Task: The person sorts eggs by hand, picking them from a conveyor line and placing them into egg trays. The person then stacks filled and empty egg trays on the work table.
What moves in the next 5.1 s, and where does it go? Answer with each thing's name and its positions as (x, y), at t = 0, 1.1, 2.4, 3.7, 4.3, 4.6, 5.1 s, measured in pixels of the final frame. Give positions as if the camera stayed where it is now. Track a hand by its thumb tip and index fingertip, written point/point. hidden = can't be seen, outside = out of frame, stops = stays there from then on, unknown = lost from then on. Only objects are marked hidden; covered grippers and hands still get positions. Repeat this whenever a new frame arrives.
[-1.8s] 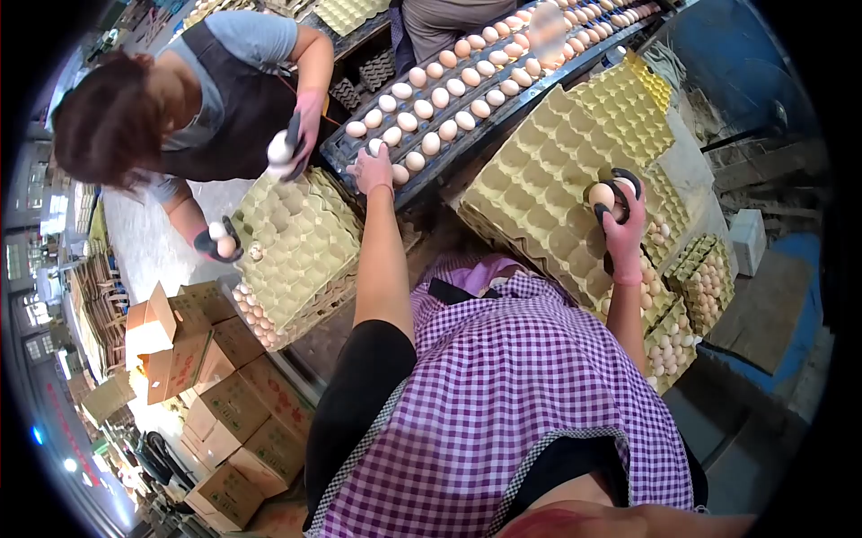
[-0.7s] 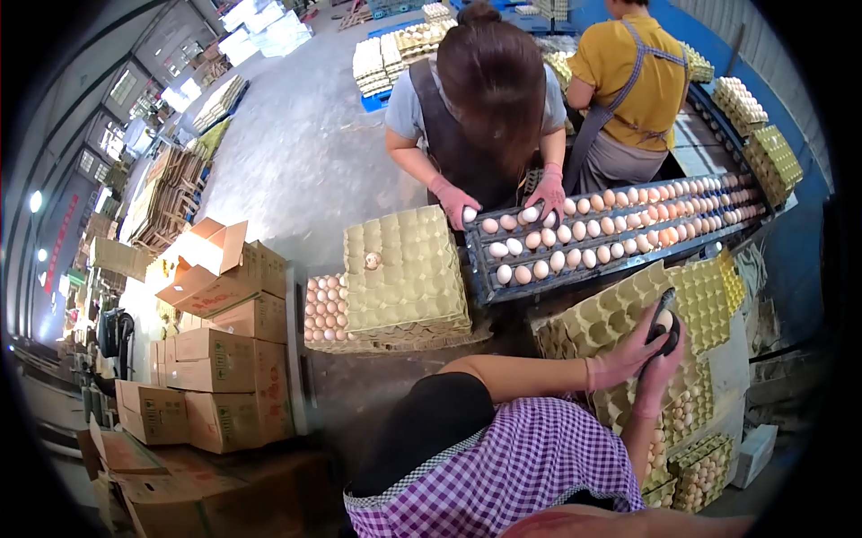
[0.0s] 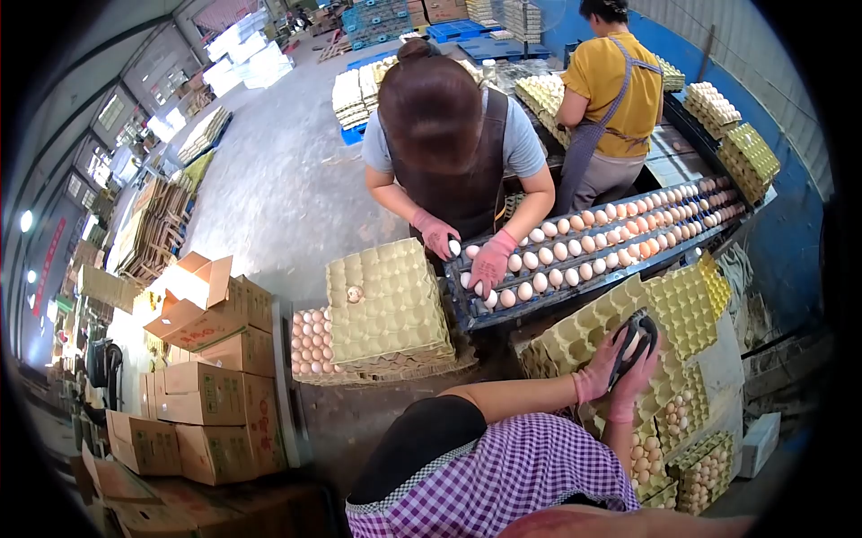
empty cardboard egg tray: (597, 343) (597, 343) (597, 343) (597, 343) (671, 349) (679, 392) (682, 303)
left hand: (626, 330)/(637, 323) (523, 294)/(528, 291) (467, 261)/(446, 259) (480, 270)/(457, 263) (647, 354)/(651, 317) (675, 359)/(679, 351) (571, 325)/(563, 298)
right hand: (647, 339)/(649, 324) (632, 338)/(643, 325) (624, 331)/(634, 321) (629, 338)/(645, 321) (641, 389)/(674, 370) (649, 412)/(693, 388) (676, 323)/(693, 303)

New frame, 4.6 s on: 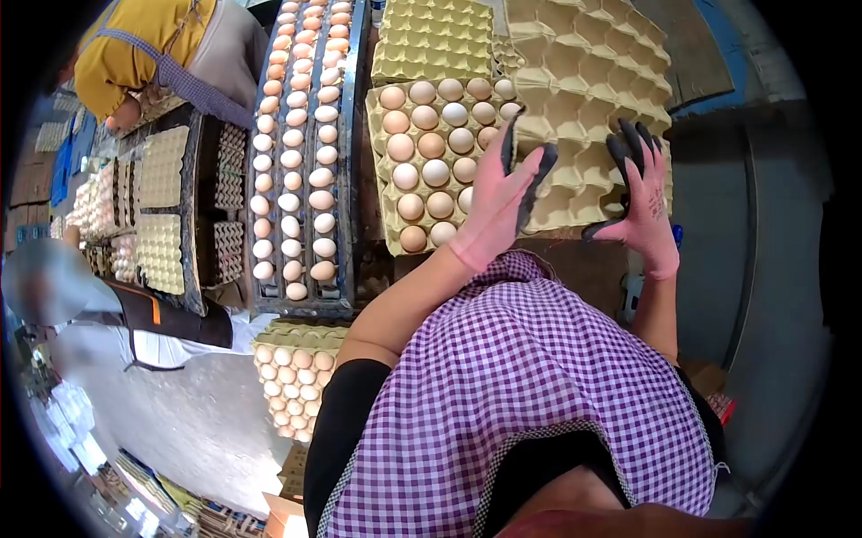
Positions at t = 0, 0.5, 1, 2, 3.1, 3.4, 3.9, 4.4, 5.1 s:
empty cardboard egg tray: (589, 110) (483, 17) (445, 47) (446, 30) stops
white egg: (483, 113) (483, 113) (483, 113) (494, 134) (619, 66) (612, 56) (632, 34) (632, 34) hidden
pale egg: (405, 176) (405, 176) (405, 176) (408, 197) (453, 124) (454, 118) (480, 91) (545, 61) (478, 222)
left hand: (548, 153)/(541, 120) (387, 267)/(351, 247) (391, 296)/(359, 292) (424, 197)/(400, 175) (452, 143)/(439, 114) (458, 138)/(435, 111) (494, 96)/(435, 81) (573, 117)/(538, 63) (506, 244)/(480, 226)
right hand: (584, 220)/(612, 142) (498, 58)/(493, 18) (470, 42)/(462, 23) (509, 162)/(493, 144) (599, 77)/(605, 67) (600, 69)/(606, 56) (619, 35)/(617, 26) (596, 28)/(602, 30) (572, 87)/(562, 80)

